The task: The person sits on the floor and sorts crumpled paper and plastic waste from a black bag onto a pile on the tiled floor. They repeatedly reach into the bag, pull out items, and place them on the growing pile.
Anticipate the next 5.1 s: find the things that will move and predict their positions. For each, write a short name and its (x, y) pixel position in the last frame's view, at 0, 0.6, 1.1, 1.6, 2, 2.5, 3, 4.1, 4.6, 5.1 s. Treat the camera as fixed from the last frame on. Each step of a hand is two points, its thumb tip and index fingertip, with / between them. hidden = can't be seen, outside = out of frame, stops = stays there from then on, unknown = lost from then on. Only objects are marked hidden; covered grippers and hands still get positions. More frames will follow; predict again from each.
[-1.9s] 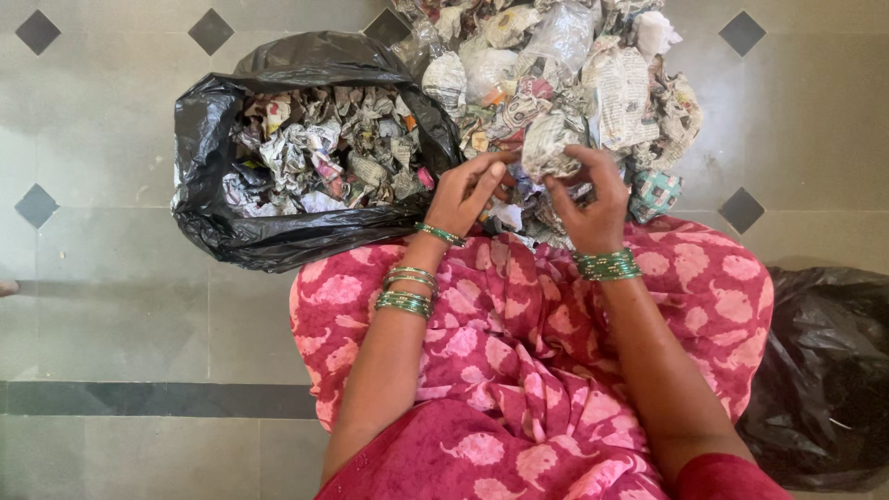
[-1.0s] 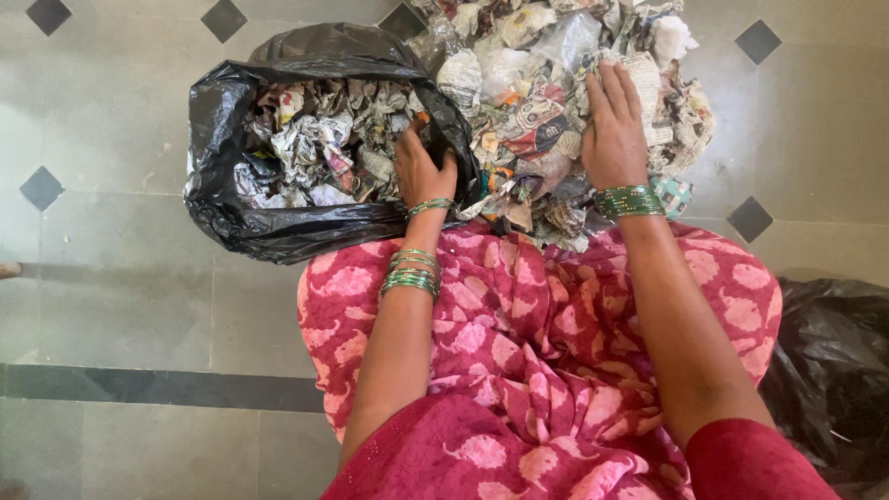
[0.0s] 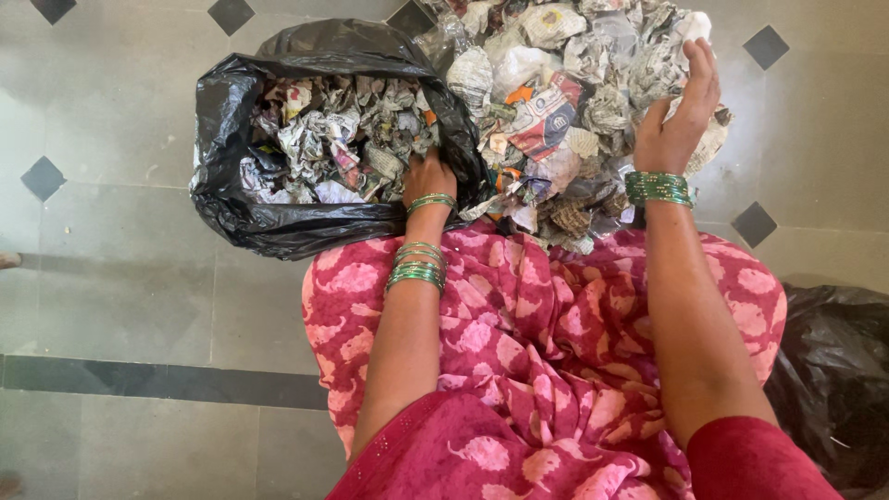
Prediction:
orange and white wrapper: hidden hidden hidden (432, 118) (427, 137) (495, 163) (619, 114) (585, 79) stops
crumpled off-white paper: hidden hidden hidden hidden hidden hidden hidden (503, 128) (583, 50) hidden
left hand: (443, 164)/(436, 150) (447, 194)/(433, 161) (430, 176)/(427, 172) (433, 186)/(432, 174) (436, 192)/(430, 177) (442, 177)/(418, 152) (437, 165)/(428, 160) (458, 129)/(464, 118) (381, 140)/(374, 127) (260, 173)/(235, 159)
right hand: (673, 106)/(691, 45) (502, 167)/(483, 150) (432, 153)/(426, 124) (439, 156)/(428, 123) (443, 157)/(435, 144) (493, 173)/(509, 145) (615, 121)/(631, 96) (519, 144)/(514, 104) (578, 67)/(593, 17) (567, 52)/(563, 18)

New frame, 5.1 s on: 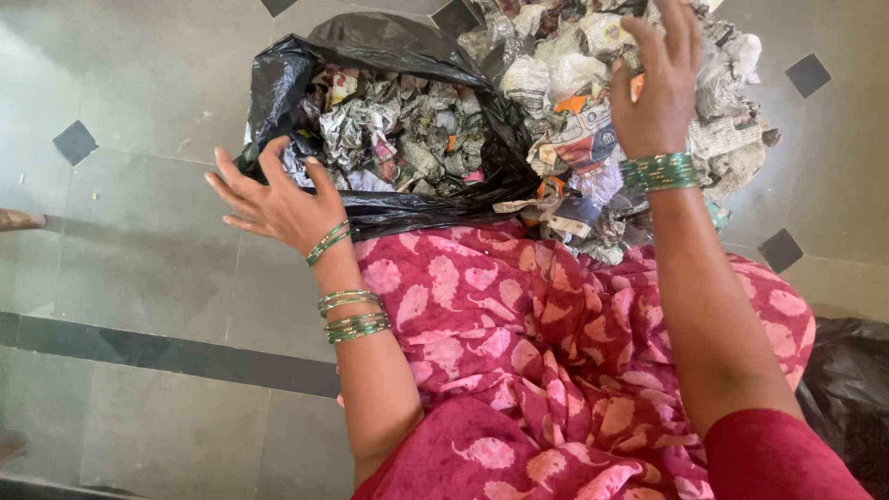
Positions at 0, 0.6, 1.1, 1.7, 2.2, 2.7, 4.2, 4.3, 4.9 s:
small white paper scrap: hidden hidden (479, 170) (589, 80) (574, 76) stops
small bright pink wrapper: (474, 176) (474, 176) (474, 176) (474, 176) hidden hidden (575, 84) (578, 79) (534, 34)
left hand: (308, 160)/(286, 144) (341, 154)/(317, 128) (331, 151)/(322, 127) (330, 151)/(323, 130) (330, 151)/(324, 133) (330, 151)/(325, 131) (330, 153)/(317, 127) stops
right hand: (624, 63)/(626, 29) (466, 175)/(452, 162) (480, 183)/(473, 157) (587, 84)/(601, 71) (472, 175)/(463, 169) (472, 175)/(472, 170) (573, 99)/(591, 87) (601, 107)/(620, 86) (504, 145)/(494, 132)

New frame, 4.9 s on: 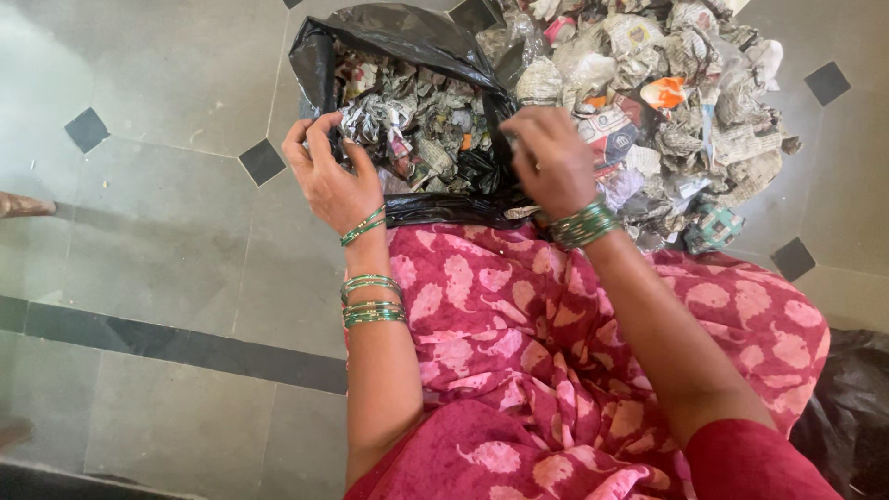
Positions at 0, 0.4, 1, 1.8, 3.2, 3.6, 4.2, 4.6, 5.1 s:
pink and blue printed paper: hidden (405, 172) (441, 141) (548, 119) (609, 106) stops
pale fine-print paper wad: hidden hidden hidden hidden (436, 140) (525, 127) (666, 86) (658, 68) (686, 78)
left hand: (346, 143)/(334, 117) (349, 142)/(337, 117) (355, 138)/(342, 114) (494, 149)/(492, 139) (442, 130)/(417, 110) (514, 160)/(504, 127) (513, 193)/(495, 144) (527, 215)/(524, 154) (498, 158)/(494, 144)
right hand: (520, 141)/(511, 128) (426, 189)/(401, 163) (456, 161)/(451, 141) (590, 126)/(597, 102) (465, 174)/(454, 157) (543, 153)/(544, 130) (664, 102)/(691, 68) (656, 108)/(687, 44) (689, 116)/(695, 63)

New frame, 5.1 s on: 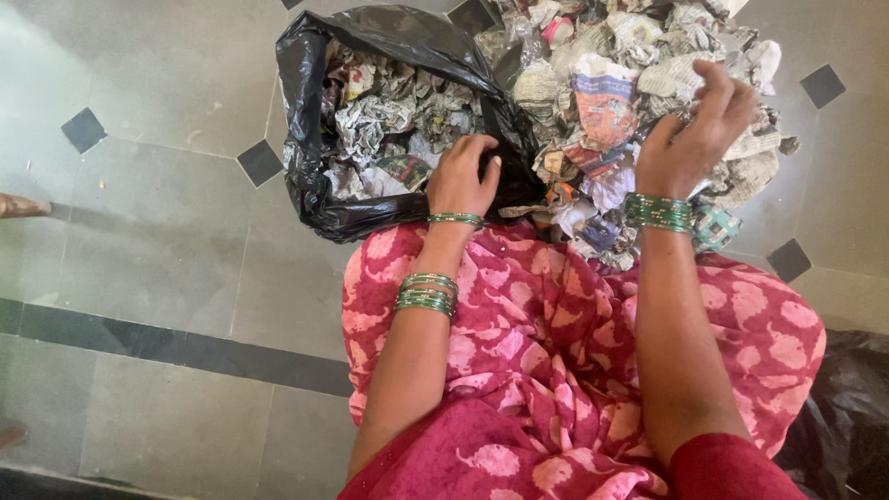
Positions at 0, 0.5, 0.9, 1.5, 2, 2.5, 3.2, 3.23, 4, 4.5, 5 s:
black plastic bag of waste: (406, 122) (404, 127) (404, 139) (447, 127) (453, 128) (409, 147) (400, 145) stops
newspaper with red lettering: hidden hidden hidden (424, 143) (435, 128) (437, 172) (474, 154) (475, 154) (492, 138) (577, 157) (780, 27)
white tissue sheet: hidden hidden hidden hidden hidden (404, 147) (442, 115) (442, 115) (432, 112) (430, 115) (428, 107)
left hand: (495, 158)/(491, 144) (411, 127)/(385, 97) (345, 95)/(307, 51) (347, 84)/(363, 83) (364, 94)/(368, 60) (341, 83)/(289, 45) (451, 131)/(430, 105) (450, 131)/(429, 105) (448, 125)/(425, 98) (431, 144)/(409, 115) (421, 124)/(406, 111)
right hand: (685, 116)/(691, 63) (471, 140)/(453, 101) (497, 80)/(471, 72) (455, 119)/(440, 102) (438, 146)/(450, 102) (467, 184)/(433, 136) (489, 179)/(478, 124) (493, 179)/(481, 130) (525, 138)/(528, 123) (605, 130)/(604, 128) (788, 52)/(808, 45)

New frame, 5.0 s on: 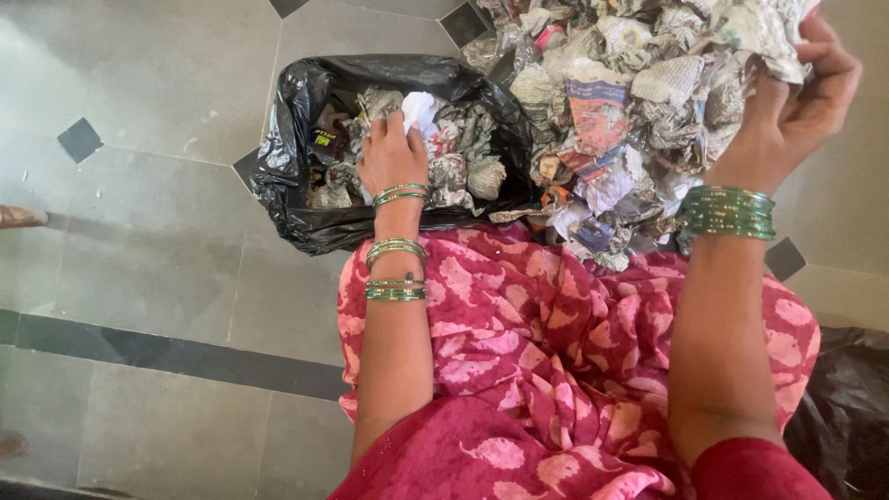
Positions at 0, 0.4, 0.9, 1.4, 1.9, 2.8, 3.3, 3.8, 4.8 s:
newspaper with red lettering: (761, 31) (677, 37) (686, 24) hidden hidden hidden hidden hidden (683, 77)
white tissue sheet: (420, 112) (419, 102) (532, 136) (592, 97) (640, 40) (644, 43) (644, 43) (644, 43) (676, 38)
crumpled grey newspaper piece: hidden hidden hidden hidden (444, 153) (448, 152) (486, 166) (653, 79) (649, 60)
crumpled bluish-white paper: hidden hidden (400, 141) (400, 141) hidden hidden hidden hidden (422, 137)
left hand: (413, 129)/(399, 116) (409, 106)/(395, 107) (504, 128)/(498, 111) (472, 114)/(465, 91) (453, 147)/(418, 115) (429, 137)/(420, 132) (433, 131)/(424, 128) (440, 139)/(426, 131) (436, 164)/(429, 138)
right hand: (770, 55)/(789, 48) (693, 88)/(686, 68) (626, 84)/(636, 41) (625, 114)/(650, 88) (662, 73)/(687, 33) (460, 206)/(447, 162) (517, 163)/(517, 159) (637, 106)/(698, 57) (657, 94)/(666, 47)

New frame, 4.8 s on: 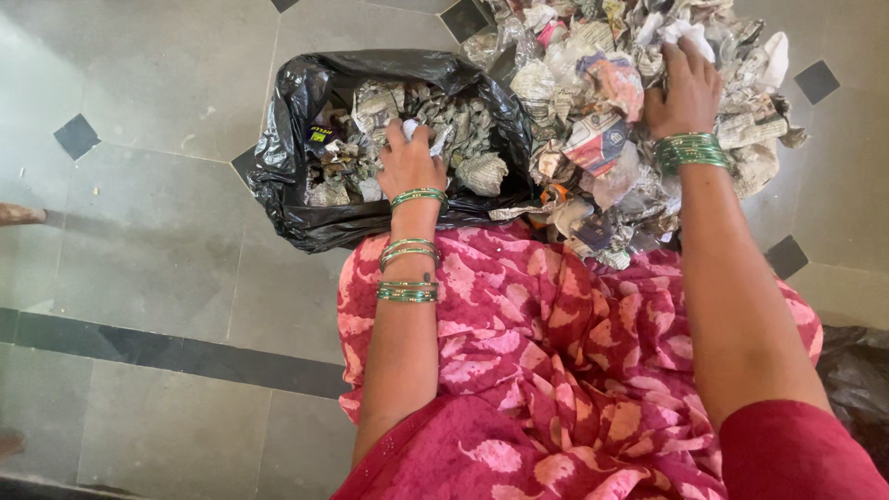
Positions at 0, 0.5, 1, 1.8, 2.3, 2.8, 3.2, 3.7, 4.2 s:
white tissue sheet: (681, 36) (701, 27) (701, 27) (701, 27) (701, 27) (701, 27) (701, 27) (704, 43) (715, 26)
crumpled newspaper ball: (481, 172) (481, 172) (481, 171) (535, 151) (532, 153) (515, 150) (647, 79) (639, 52) (644, 43)
left hand: (437, 162)/(430, 136) (432, 146)/(421, 133) (436, 146)/(427, 134) (526, 166)/(521, 133) (510, 146)/(504, 147) (521, 160)/(518, 156) (453, 136)/(441, 125) (447, 169)/(431, 133) (428, 154)/(425, 139)
right hand: (661, 93)/(670, 45) (638, 96)/(678, 29) (481, 197)/(465, 182) (548, 174)/(551, 138) (540, 166)/(535, 153) (502, 199)/(535, 141) (624, 105)/(675, 54) (636, 93)/(642, 59) (637, 72)/(663, 26)

